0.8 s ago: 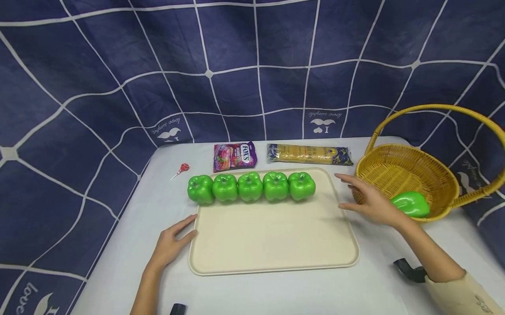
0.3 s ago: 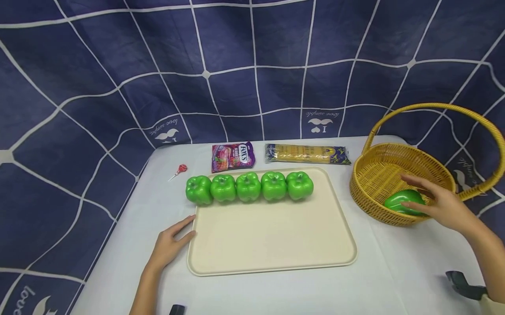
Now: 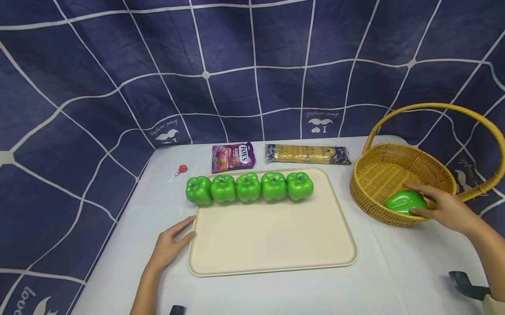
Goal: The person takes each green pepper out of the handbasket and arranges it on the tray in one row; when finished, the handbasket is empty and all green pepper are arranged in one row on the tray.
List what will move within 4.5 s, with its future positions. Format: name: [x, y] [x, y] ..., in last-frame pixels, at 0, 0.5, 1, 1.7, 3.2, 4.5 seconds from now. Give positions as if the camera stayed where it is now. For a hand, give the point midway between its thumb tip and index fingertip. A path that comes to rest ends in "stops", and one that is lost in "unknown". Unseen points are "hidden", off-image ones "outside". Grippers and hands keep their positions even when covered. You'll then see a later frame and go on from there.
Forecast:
green bell pepper: [406, 203] [396, 191] [391, 188] [388, 176] [324, 183] [324, 184]
right hand: [408, 200] [398, 185] [398, 188] [395, 175] [318, 181] [320, 182]

